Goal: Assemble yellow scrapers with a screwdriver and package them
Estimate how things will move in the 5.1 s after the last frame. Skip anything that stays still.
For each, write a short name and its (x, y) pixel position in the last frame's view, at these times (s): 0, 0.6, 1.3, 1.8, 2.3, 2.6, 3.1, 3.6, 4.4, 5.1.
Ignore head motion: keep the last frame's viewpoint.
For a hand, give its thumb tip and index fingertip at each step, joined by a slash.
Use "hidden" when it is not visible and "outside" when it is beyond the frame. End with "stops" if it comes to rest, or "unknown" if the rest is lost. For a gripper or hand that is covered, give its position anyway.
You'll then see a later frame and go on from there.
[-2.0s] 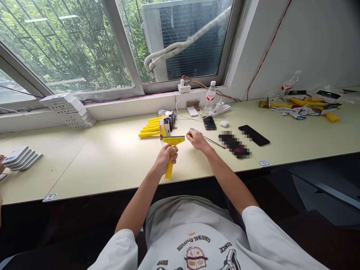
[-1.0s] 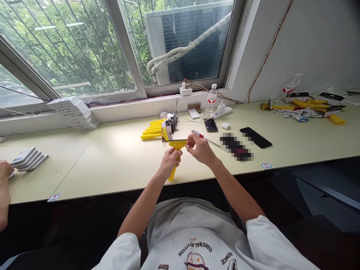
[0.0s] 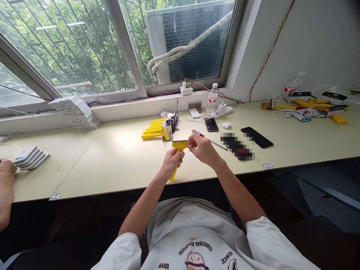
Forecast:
screwdriver with red and purple handle: (207, 139) (207, 139) (207, 139) (207, 139) (207, 139) (207, 139) (207, 139) (208, 139) (215, 128) (202, 133)
left hand: (184, 155)/(182, 155) (185, 155)/(182, 156) (185, 155)/(182, 156) (185, 155)/(182, 157) (185, 156)/(182, 156) (185, 156)/(182, 156) (183, 155)/(181, 153) (180, 152)/(177, 151) stops
right hand: (190, 146)/(190, 146) (191, 147)/(190, 147) (191, 147)/(190, 147) (191, 147)/(190, 146) (191, 147)/(190, 146) (190, 147)/(191, 145) (193, 140)/(196, 140) (206, 142)/(203, 140) (218, 120)/(216, 121) (207, 130)/(213, 123)

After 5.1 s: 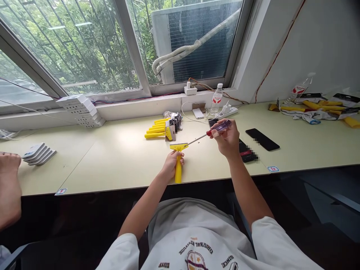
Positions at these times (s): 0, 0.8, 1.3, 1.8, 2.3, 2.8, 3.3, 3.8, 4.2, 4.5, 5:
screwdriver with red and purple handle: (209, 133) (201, 141) (188, 159) (179, 167) (200, 140) (203, 140) stops
right hand: (212, 131)/(218, 124) (202, 143)/(205, 135) (188, 161)/(184, 160) (180, 167)/(175, 167) (201, 142)/(206, 126) (205, 143)/(207, 128) (207, 137)/(211, 126) (210, 136)/(210, 122) (213, 137)/(211, 126) (212, 137)/(211, 125) (206, 137)/(212, 127)

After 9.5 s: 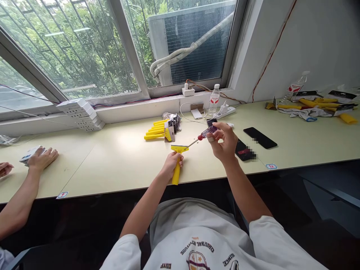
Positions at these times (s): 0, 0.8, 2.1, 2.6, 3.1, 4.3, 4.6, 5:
right hand: (207, 135)/(212, 126) (207, 134)/(208, 125) (209, 135)/(211, 122) (209, 135)/(211, 125) (209, 134)/(214, 128) (210, 130)/(214, 126) (211, 128)/(218, 127) (211, 127)/(219, 125)

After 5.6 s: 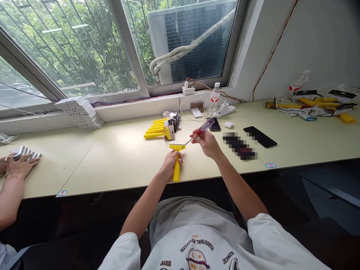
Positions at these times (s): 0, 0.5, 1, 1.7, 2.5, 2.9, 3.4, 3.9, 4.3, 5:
screwdriver with red and purple handle: (197, 133) (200, 130) (204, 132) (207, 137) stops
left hand: (183, 152)/(179, 153) (183, 154)/(180, 152) (174, 146)/(179, 149) (174, 144)/(180, 148) (181, 152)/(180, 151) (181, 152)/(180, 152) (182, 152)/(180, 151) (182, 152)/(181, 151) (185, 154)/(185, 152) (186, 156)/(186, 154)
right hand: (193, 135)/(193, 134) (195, 134)/(194, 136) (202, 134)/(203, 137) (207, 140)/(209, 137) (193, 149)/(190, 152) (194, 149)/(191, 151) (193, 151)/(193, 151) (193, 148)/(194, 151) (189, 148)/(187, 151) (188, 151)/(188, 153)

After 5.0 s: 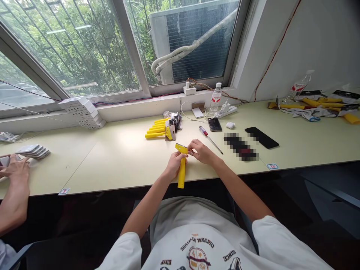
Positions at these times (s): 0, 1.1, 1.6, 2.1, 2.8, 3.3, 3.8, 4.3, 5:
yellow scraper: (183, 160) (186, 156) (181, 155) (181, 153) (179, 153) (177, 153) (179, 153) (179, 153) (153, 145)
left hand: (187, 156)/(186, 154) (182, 161)/(188, 149) (182, 157)/(189, 151) (183, 151)/(181, 145) (182, 151)/(178, 145) (179, 149)/(174, 144) (183, 151)/(179, 146) (181, 150)/(178, 145) (153, 142)/(149, 138)
right hand: (189, 152)/(189, 153) (193, 154)/(192, 156) (202, 147)/(197, 141) (194, 150)/(193, 152) (196, 150)/(194, 151) (193, 153)/(191, 154) (192, 151)/(191, 153) (195, 151)/(192, 152) (172, 149)/(172, 148)

